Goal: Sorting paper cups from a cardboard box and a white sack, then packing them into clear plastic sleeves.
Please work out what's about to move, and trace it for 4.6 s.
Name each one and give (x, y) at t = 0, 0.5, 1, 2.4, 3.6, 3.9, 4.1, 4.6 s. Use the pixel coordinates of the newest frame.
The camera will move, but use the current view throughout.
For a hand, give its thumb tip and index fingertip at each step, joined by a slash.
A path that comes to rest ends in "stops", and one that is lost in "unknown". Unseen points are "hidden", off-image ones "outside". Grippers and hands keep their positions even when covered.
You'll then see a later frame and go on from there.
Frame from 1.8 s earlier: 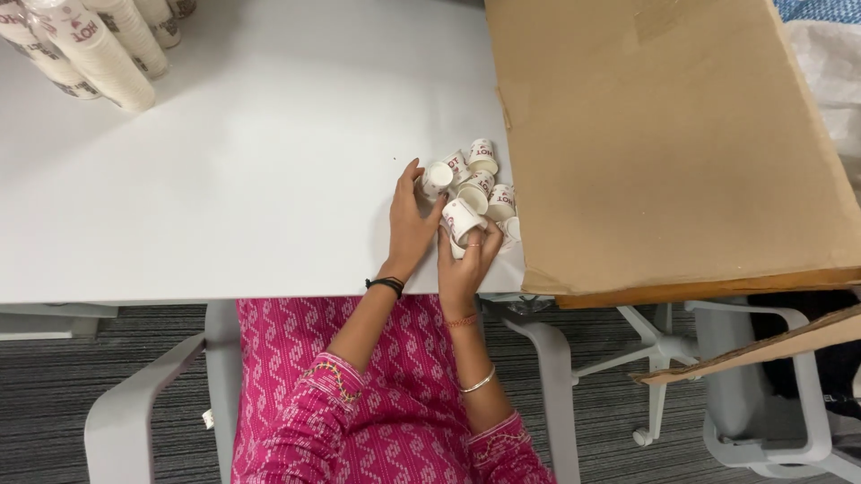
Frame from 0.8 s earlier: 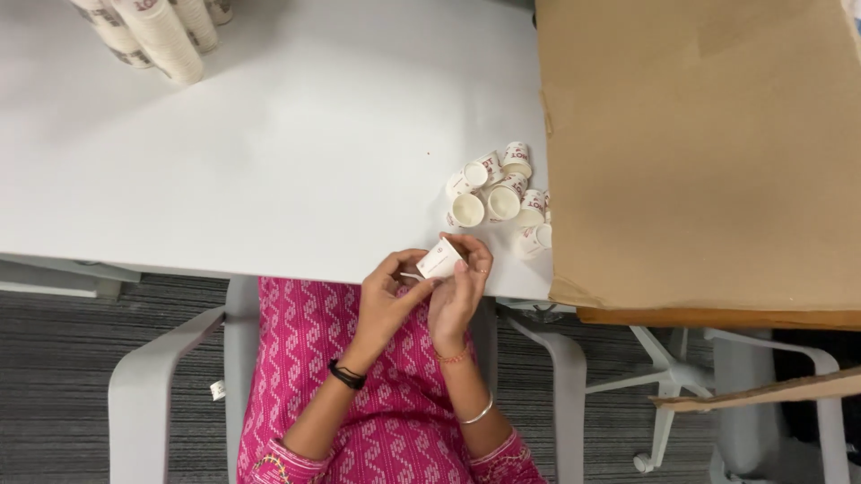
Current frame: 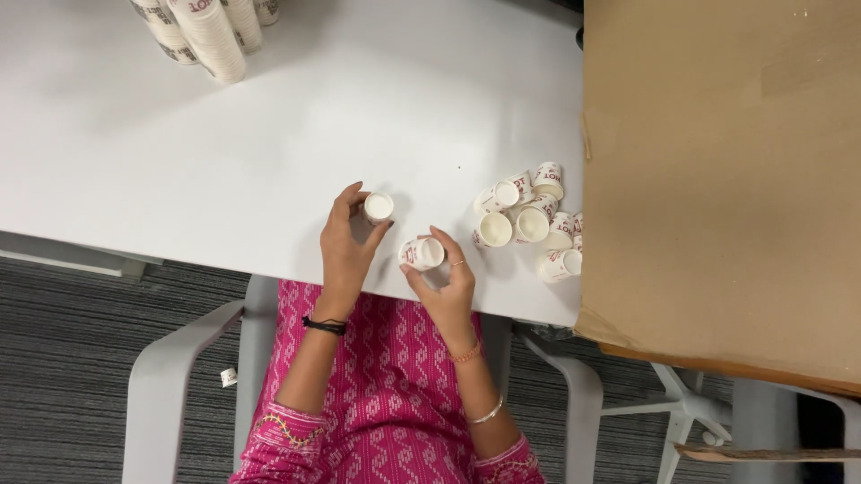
stack of nested paper cups: (378, 207) (382, 210) (387, 212) (396, 208) (399, 215) stops
white printed paper cup: (422, 253) (383, 209) hidden hidden hidden hidden hidden hidden
white printed paper cup: (494, 230) (494, 230) (496, 245) (346, 245) hidden hidden hidden hidden
white printed paper cup: (533, 223) (533, 223) (533, 223) (533, 223) (513, 236) (430, 261) (419, 266) (348, 236)
left hand: (390, 223)/(360, 184) (381, 230)/(364, 184) (390, 250)/(371, 228) (360, 261)/(322, 233) (425, 276)/(423, 259) (428, 276)/(426, 253) (426, 282)/(415, 250) (367, 252)/(342, 221)
right hand: (407, 268)/(431, 228) (378, 227)/(380, 190) (485, 262)/(489, 251) (386, 224)/(407, 193) (512, 258)/(512, 247) (440, 284)/(439, 265) (429, 289)/(444, 243) (409, 251)/(431, 214)

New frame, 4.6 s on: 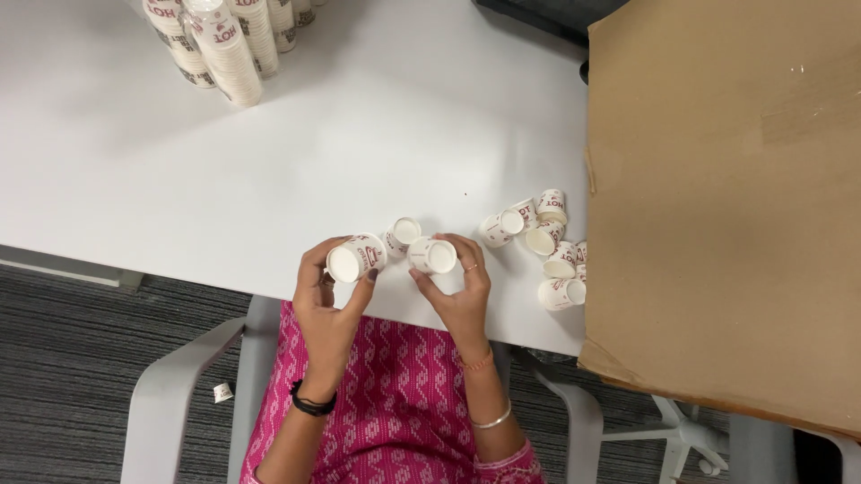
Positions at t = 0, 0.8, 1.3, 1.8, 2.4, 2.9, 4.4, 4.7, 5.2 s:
white printed paper cup: (355, 258) (415, 233) hidden hidden hidden hidden hidden hidden hidden
white printed paper cup: (564, 293) (564, 293) (560, 291) (538, 295) (444, 284) (449, 267) hidden hidden hidden
white printed paper cup: hidden hidden hidden hidden (405, 287) (385, 282) (389, 285) (402, 289) (422, 231)
white printed paper cup: hidden hidden hidden hidden hidden (348, 280) (366, 287) (374, 287) (383, 275)
left hand: (373, 274)/(350, 243) (428, 251)/(407, 221) (437, 284)/(410, 250) (488, 320)/(487, 296) (406, 303)/(408, 291) (364, 301)/(367, 291) (374, 297)/(367, 288) (375, 295)/(372, 285) (370, 292)/(366, 274)
right hand: (413, 272)/(436, 237) (448, 296)/(472, 267) (540, 295)/(569, 300) (527, 301)/(549, 294) (449, 300)/(472, 276) (448, 285)/(466, 271) (397, 311)/(416, 290) (385, 313)/(398, 281) (417, 254)/(437, 233)

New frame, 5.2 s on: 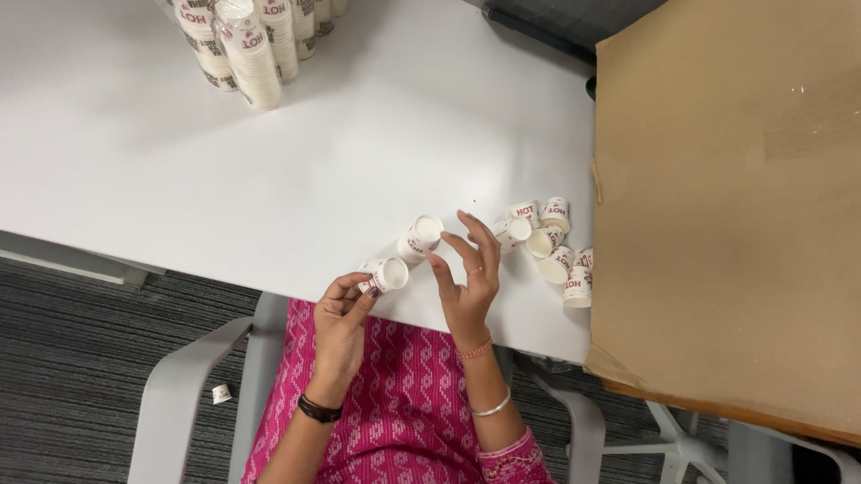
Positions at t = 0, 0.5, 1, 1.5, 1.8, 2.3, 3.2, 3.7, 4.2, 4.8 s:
white printed paper cup: (385, 276) (432, 257) (427, 234) hidden hidden hidden hidden hidden hidden hidden
white printed paper cup: (513, 231) (513, 231) (509, 232) (500, 235) (467, 274) (463, 274) hidden hidden hidden hidden
white printed paper cup: hidden hidden hidden hidden hidden (411, 291) (423, 282) (432, 235) hidden hidden
white printed paper cup: hidden hidden hidden hidden hidden hidden (388, 284) (404, 288) (406, 290) (435, 233)
left hand: (372, 293)/(368, 275) (374, 287)/(370, 257) (375, 288)/(362, 252) (414, 302)/(421, 285) (429, 311)/(415, 273) (396, 305)/(379, 273) (382, 301)/(381, 292) (377, 302)/(368, 303) (378, 302)/(361, 310) (377, 302)/(358, 313)
right hand: (420, 255)/(440, 235) (414, 275)/(439, 259) (492, 240)/(525, 223) (483, 248)/(525, 222) (457, 292)/(491, 249) (451, 290)/(474, 257) (410, 298)/(443, 268) (436, 261)/(442, 248) (442, 294)/(449, 255) (428, 248)/(457, 225)

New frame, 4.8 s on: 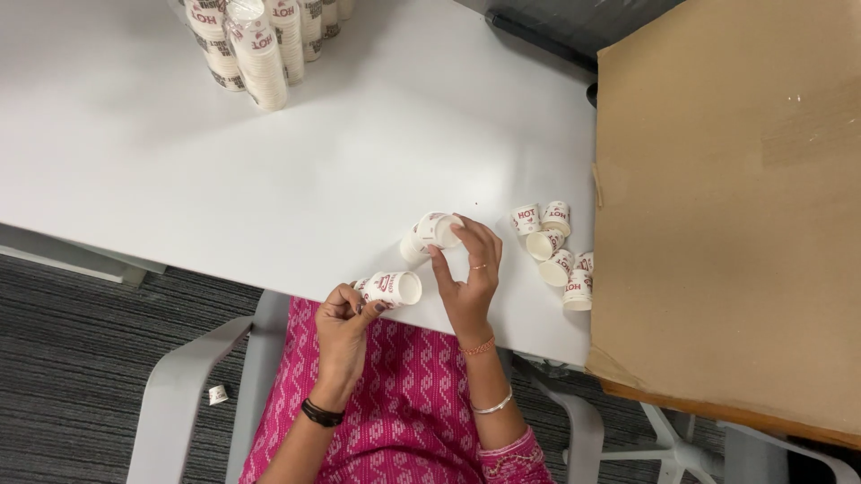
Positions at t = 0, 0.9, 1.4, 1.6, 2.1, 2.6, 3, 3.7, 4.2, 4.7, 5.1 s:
stack of nested paper cups: (425, 238) (425, 238) (425, 238) (425, 238) (482, 198) (460, 207) (451, 244) (446, 252) (433, 253) (418, 250) (418, 250)
white printed paper cup: (396, 288) (437, 229) hidden hidden hidden hidden hidden hidden hidden hidden hidden
white printed paper cup: (366, 290) (389, 284) (385, 245) (443, 231) (420, 178) (412, 181) (438, 208) (439, 250) hidden hidden hidden
white printed paper cup: (554, 218) (554, 218) (554, 218) (554, 218) (554, 218) (554, 218) (554, 218) (554, 218) (554, 218) (566, 201) (439, 210)
left hand: (379, 300)/(361, 311) (390, 305)/(379, 270) (400, 268)/(384, 229) (428, 238)/(423, 221) (453, 221)/(437, 151) (430, 184)/(398, 157) (450, 217)/(432, 181) (459, 269)/(447, 203) (440, 282)/(420, 218) (417, 282)/(383, 228) (450, 269)/(412, 225)
right hand: (431, 246)/(461, 224) (432, 245)/(451, 224) (444, 259)/(459, 229) (454, 262)/(473, 234) (484, 216)/(498, 183) (444, 225)/(472, 185) (426, 264)/(462, 224) (423, 292)/(473, 233) (562, 206)/(579, 193) (572, 208)/(584, 205) (454, 249)/(467, 216)

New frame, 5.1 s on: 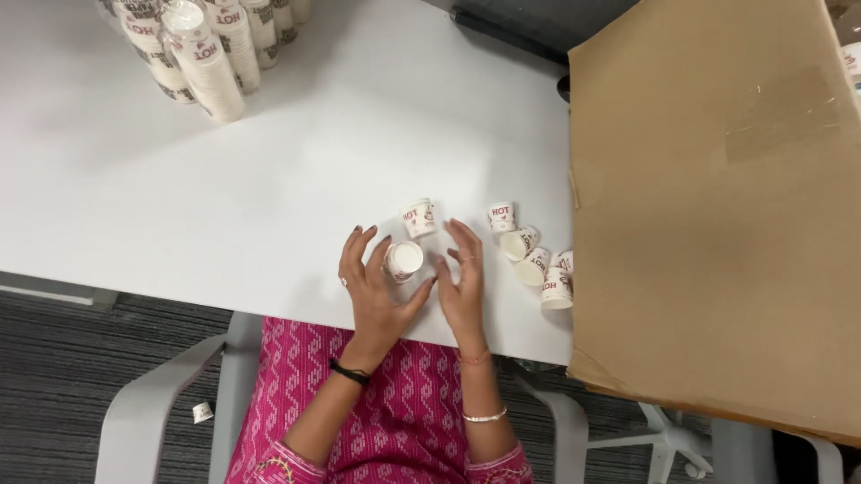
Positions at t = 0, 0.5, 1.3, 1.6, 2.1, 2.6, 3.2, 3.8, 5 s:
white printed paper cup: (418, 218) (442, 227) (448, 304) (400, 247) hidden hidden hidden hidden hidden
white printed paper cup: hidden hidden (404, 307) (338, 297) (404, 246) (396, 246) hidden hidden hidden
white printed paper cup: (556, 290) (556, 290) (556, 290) (556, 290) (556, 290) (551, 302) (488, 319) (457, 285) (410, 241)
white printed paper cup: hidden hidden hidden hidden hidden hidden hidden (397, 295) (357, 294)
left hand: (431, 277)/(389, 235) (420, 288)/(366, 233) (399, 332)/(387, 300) (356, 313)/(328, 278) (418, 259)/(389, 226) (412, 278)/(379, 231) (428, 333)/(428, 331) (380, 317)/(385, 316) (328, 305)/(344, 307)
right hand: (435, 256)/(447, 223) (429, 235)/(448, 209) (442, 318)/(463, 282) (387, 263)/(411, 242) (455, 274)/(456, 262) (542, 295)/(556, 290) (509, 311)/(502, 296) (458, 299)/(483, 276) (409, 284)/(423, 259)

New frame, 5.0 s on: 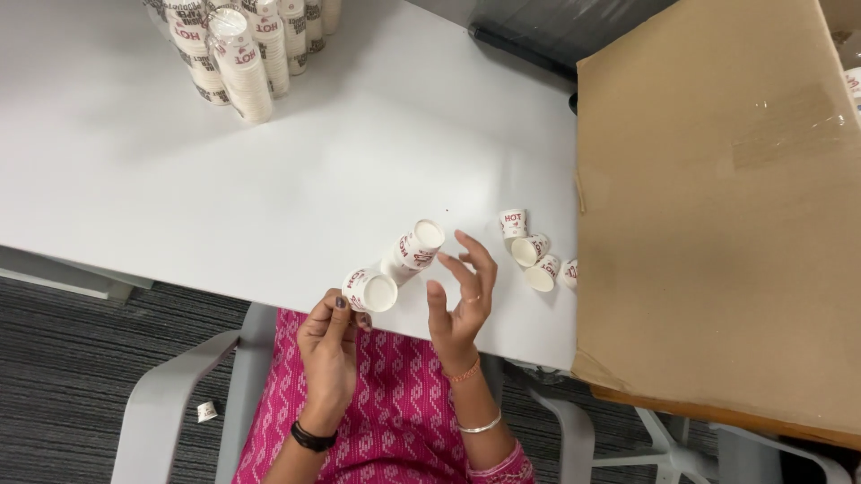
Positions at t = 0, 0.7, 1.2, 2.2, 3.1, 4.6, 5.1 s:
white printed paper cup: (370, 290) (423, 246) hidden hidden hidden hidden hidden
pair of white printed paper cups: (537, 261) (537, 261) (535, 257) (452, 324) (448, 239) hidden hidden
left hand: (341, 300)/(356, 303) (367, 305)/(369, 285) (346, 297)/(368, 300) (437, 334)/(423, 292) (422, 279)/(382, 225) unknown
right hand: (422, 281)/(436, 257) (420, 263)/(450, 238) (528, 283)/(532, 250) (477, 325)/(475, 325) (431, 258)/(452, 243) (705, 306)/(685, 304) (748, 268)/(741, 260)

